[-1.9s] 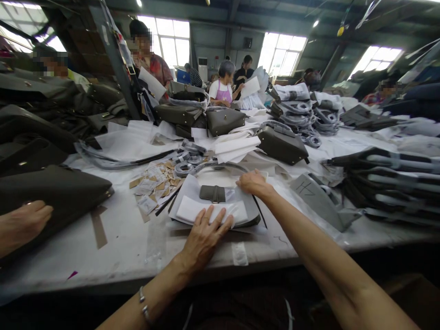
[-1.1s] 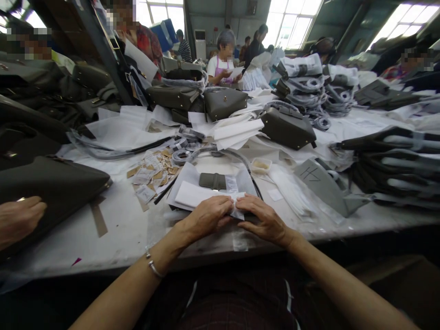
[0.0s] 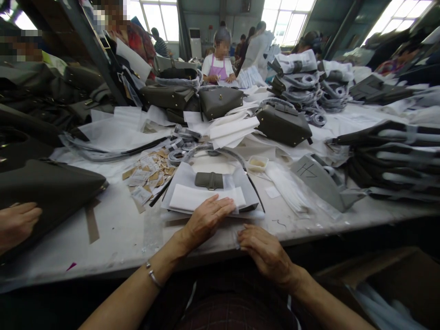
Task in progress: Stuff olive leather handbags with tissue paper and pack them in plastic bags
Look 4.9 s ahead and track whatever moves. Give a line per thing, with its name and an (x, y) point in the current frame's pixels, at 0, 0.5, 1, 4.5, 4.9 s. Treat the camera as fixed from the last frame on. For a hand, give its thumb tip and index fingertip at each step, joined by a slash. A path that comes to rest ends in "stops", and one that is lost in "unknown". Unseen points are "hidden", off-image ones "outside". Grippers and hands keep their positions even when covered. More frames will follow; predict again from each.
translucent wrapping strip: (238, 231) (237, 228) (230, 204) (235, 195) (235, 195)
left hand: (221, 213)/(235, 208) (227, 217)/(237, 211) (234, 216)/(230, 200) (235, 212)/(235, 205) (235, 211)/(236, 204)
right hand: (246, 246)/(240, 249) (246, 241)/(241, 245) (231, 199)/(230, 203) (279, 170)/(278, 173) (344, 153)/(343, 155)

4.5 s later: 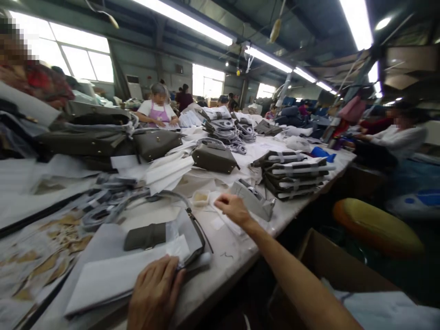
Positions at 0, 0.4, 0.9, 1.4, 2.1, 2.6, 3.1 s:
flat olive handbag with white padding: (141, 257) (141, 254) (144, 252) (148, 249) (141, 258) stops
translucent wrapping strip: (177, 247) (177, 248) (179, 246) (181, 244) (175, 253) stops
piece of clear tape: hidden hidden hidden (258, 195) (250, 225) (168, 262) (172, 255)
right hand: (216, 204)/(216, 207) (254, 178)/(256, 179) (260, 205)/(261, 194) (256, 190)/(259, 195) (250, 223)/(255, 228) (174, 267)/(180, 258) (177, 253)/(176, 250)

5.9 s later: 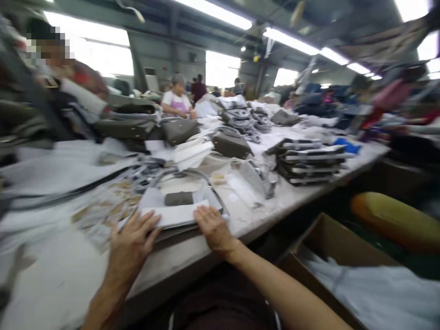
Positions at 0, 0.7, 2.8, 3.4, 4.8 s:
flat olive handbag with white padding: (179, 208) (182, 213) (188, 204) (180, 210) hidden
left hand: (154, 230)/(157, 219) (162, 256)/(164, 231) (155, 235)/(169, 214) (151, 240)/(166, 226) unknown
right hand: (198, 224)/(192, 215) (183, 233)/(170, 225) (173, 221)/(168, 212) (178, 225)/(175, 216) (228, 200)/(227, 204)

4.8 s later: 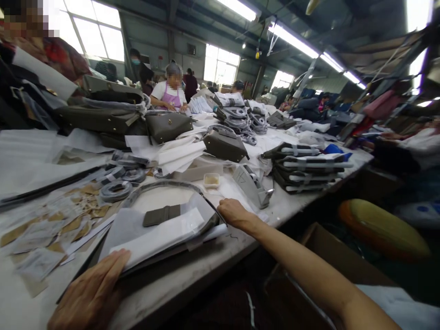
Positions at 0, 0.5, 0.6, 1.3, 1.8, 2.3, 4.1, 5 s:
flat olive handbag with white padding: hidden hidden hidden (157, 235) (159, 231) (148, 235) hidden (159, 225)
translucent wrapping strip: hidden (233, 197) (229, 198) (232, 288) outside (134, 265) hidden (126, 275)
right hand: (221, 211)/(220, 215) (227, 207)/(226, 207) (229, 203)/(229, 202) (229, 307)/(228, 309) outside/(70, 315) (145, 185)/(144, 183) unknown

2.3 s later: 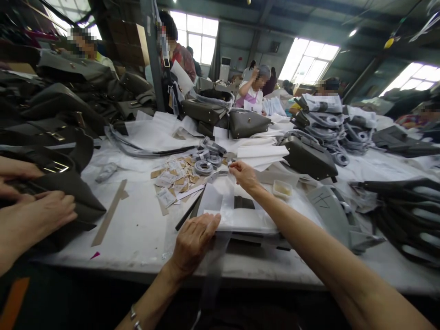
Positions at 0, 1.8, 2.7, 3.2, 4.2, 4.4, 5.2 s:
flat olive handbag with white padding: (239, 213) hidden (237, 207) (249, 219) (246, 214) stops
translucent wrapping strip: (220, 229) hidden (212, 232) (217, 247) (231, 247) (230, 248) (229, 255)

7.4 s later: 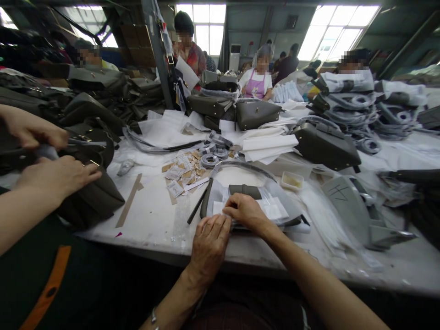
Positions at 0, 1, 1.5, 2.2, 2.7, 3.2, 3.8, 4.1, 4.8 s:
flat olive handbag with white padding: (246, 203) (248, 203) (249, 203) (246, 205) (245, 208) (247, 205) (244, 204) (245, 204) (250, 231)
translucent wrapping strip: (220, 209) (224, 207) (224, 207) (222, 210) (218, 208) (218, 208) (222, 209) (222, 208) (223, 249)
piece of clear tape: hidden hidden (412, 231) (313, 227) (222, 213) (223, 213) hidden hidden hidden
left hand: (227, 231)/(233, 218) (222, 229)/(232, 218) (222, 227)/(231, 217) (221, 230)/(232, 219) (221, 231)/(231, 219) (222, 231)/(231, 218) (220, 229)/(232, 218) (226, 229)/(232, 219) (210, 196)/(206, 187)
right hand: (227, 209)/(227, 211) (397, 213)/(395, 224) (428, 227)/(431, 233) (322, 235)/(325, 241) (229, 215)/(228, 213) (222, 214)/(224, 202) (232, 198)/(232, 195) (239, 208)/(237, 197) (228, 239)/(229, 210)

